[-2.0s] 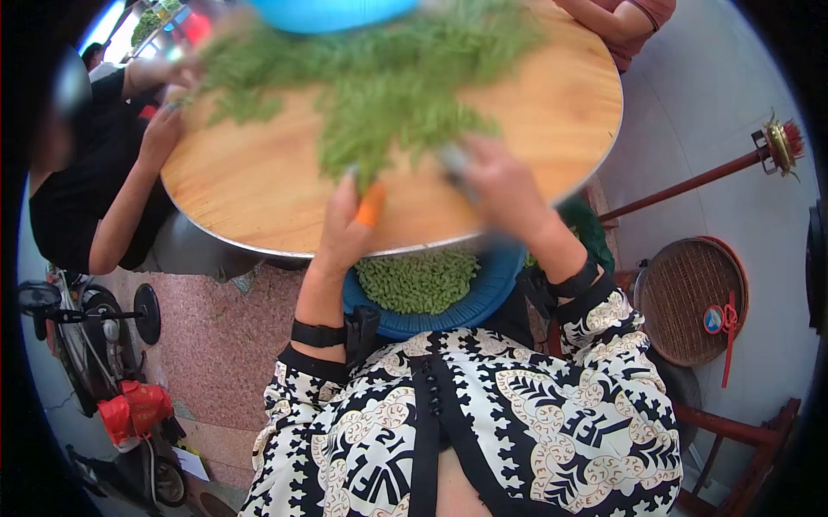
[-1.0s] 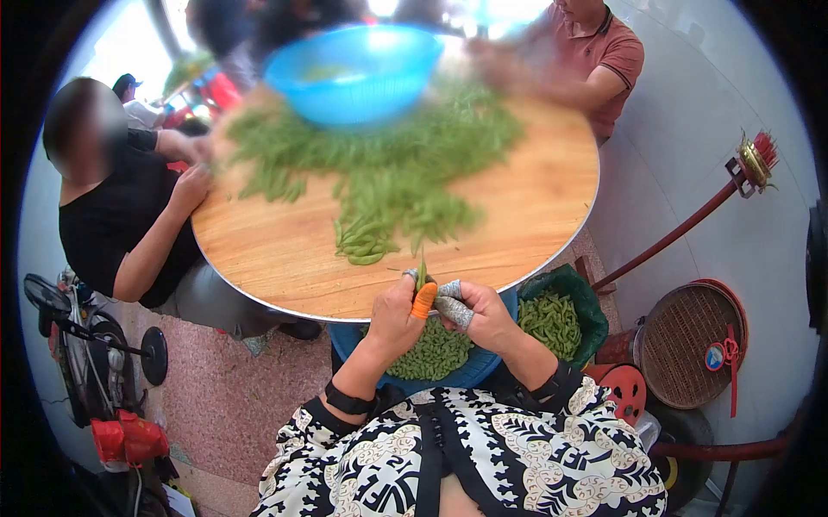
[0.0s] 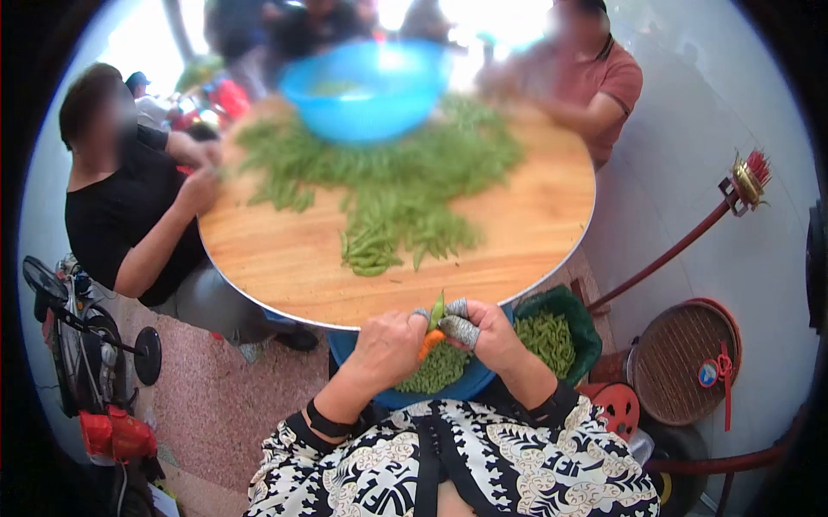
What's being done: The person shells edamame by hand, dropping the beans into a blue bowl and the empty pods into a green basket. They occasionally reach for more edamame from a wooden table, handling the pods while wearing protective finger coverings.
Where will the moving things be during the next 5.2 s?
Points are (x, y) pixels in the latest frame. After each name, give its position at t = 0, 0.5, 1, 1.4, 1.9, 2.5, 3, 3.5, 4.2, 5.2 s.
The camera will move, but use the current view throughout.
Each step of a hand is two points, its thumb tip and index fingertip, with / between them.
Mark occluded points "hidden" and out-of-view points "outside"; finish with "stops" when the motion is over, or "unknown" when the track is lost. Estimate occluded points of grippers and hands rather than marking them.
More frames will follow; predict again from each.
green edamame pod: (437, 311) (435, 312) (437, 314) (434, 314) (435, 321) (436, 319) (441, 324) (442, 332) (431, 345) hidden
left hand: (430, 336)/(414, 330) (435, 335)/(415, 334) (432, 336)/(418, 330) (437, 332)/(428, 334) (433, 317)/(432, 325) (438, 329)/(432, 318) (438, 336)/(429, 330) (436, 345)/(425, 340) (431, 349)/(430, 351) (368, 278)/(360, 270)
right hand: (445, 323)/(435, 323) (446, 331)/(438, 330) (445, 326)/(438, 325) (442, 328)/(436, 324) (443, 332)/(440, 326) (450, 336)/(445, 326) (451, 332)/(441, 332) (444, 335)/(440, 333) (448, 352)/(445, 344) (487, 333)/(483, 326)

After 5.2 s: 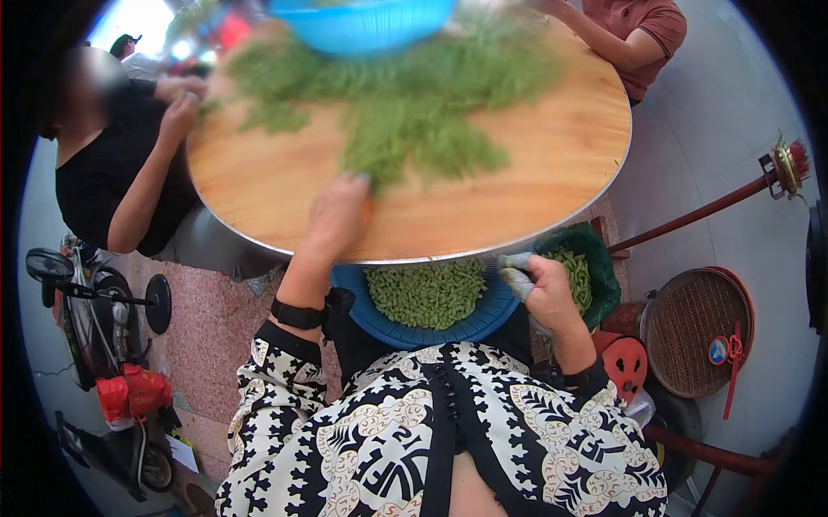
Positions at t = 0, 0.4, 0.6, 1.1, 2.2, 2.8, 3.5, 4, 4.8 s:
green edamame pod: hidden (387, 260) (388, 261) (407, 240) (444, 263) (443, 267) (457, 264) (446, 268) (461, 282)
left hand: (367, 203)/(358, 194) (375, 209)/(372, 201) (357, 230)/(369, 214) (404, 255)/(406, 244) (436, 276)/(439, 272) (444, 285)/(436, 275) (456, 274)/(441, 255) (440, 267)/(442, 268) (424, 274)/(431, 274)
right hand: (507, 274)/(502, 266) (442, 239)/(431, 227) (458, 254)/(448, 245) (443, 281)/(438, 262) (458, 270)/(445, 263) (455, 272)/(447, 265) (467, 268)/(459, 262) (462, 285)/(458, 273) (498, 273)/(494, 262)

